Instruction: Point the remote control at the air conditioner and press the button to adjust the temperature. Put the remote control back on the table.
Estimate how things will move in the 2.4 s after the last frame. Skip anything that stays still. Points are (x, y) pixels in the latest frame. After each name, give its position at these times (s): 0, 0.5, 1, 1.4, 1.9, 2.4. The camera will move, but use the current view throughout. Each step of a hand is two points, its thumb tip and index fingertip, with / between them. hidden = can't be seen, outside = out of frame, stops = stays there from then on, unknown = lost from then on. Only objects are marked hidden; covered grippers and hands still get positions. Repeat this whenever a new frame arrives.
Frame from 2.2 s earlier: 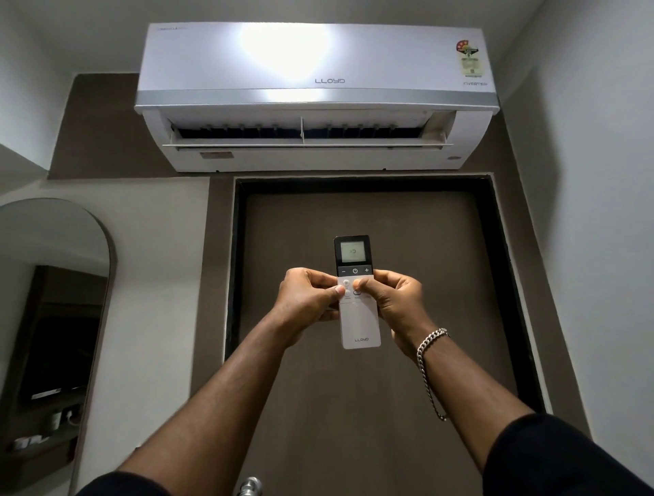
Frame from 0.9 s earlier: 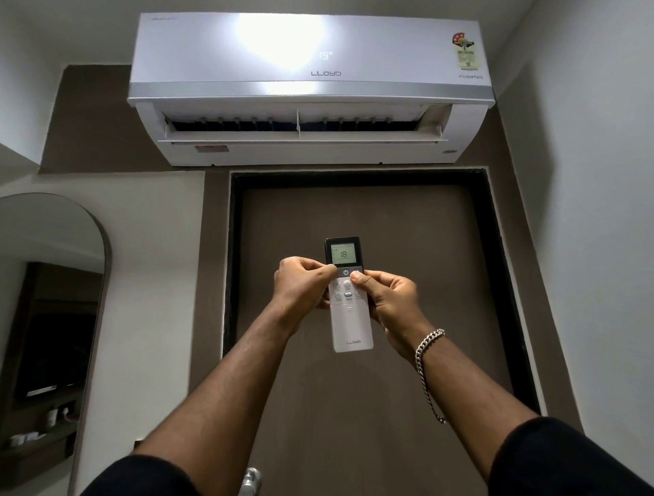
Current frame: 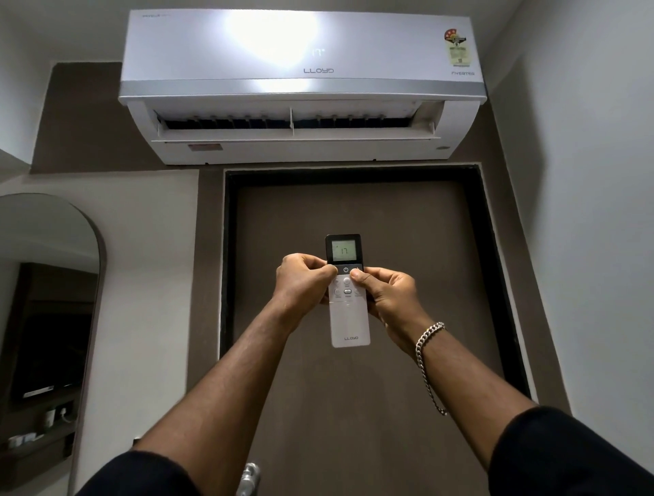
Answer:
white air conditioner remote: (347, 291) (350, 288) (374, 371) outside outside hidden
left hand: (334, 266)/(331, 273) (335, 265)/(330, 269) (362, 350)/(361, 349) outside outside unknown
right hand: (352, 274)/(349, 274) (356, 270)/(354, 270) (381, 361)/(383, 366) outside unknown

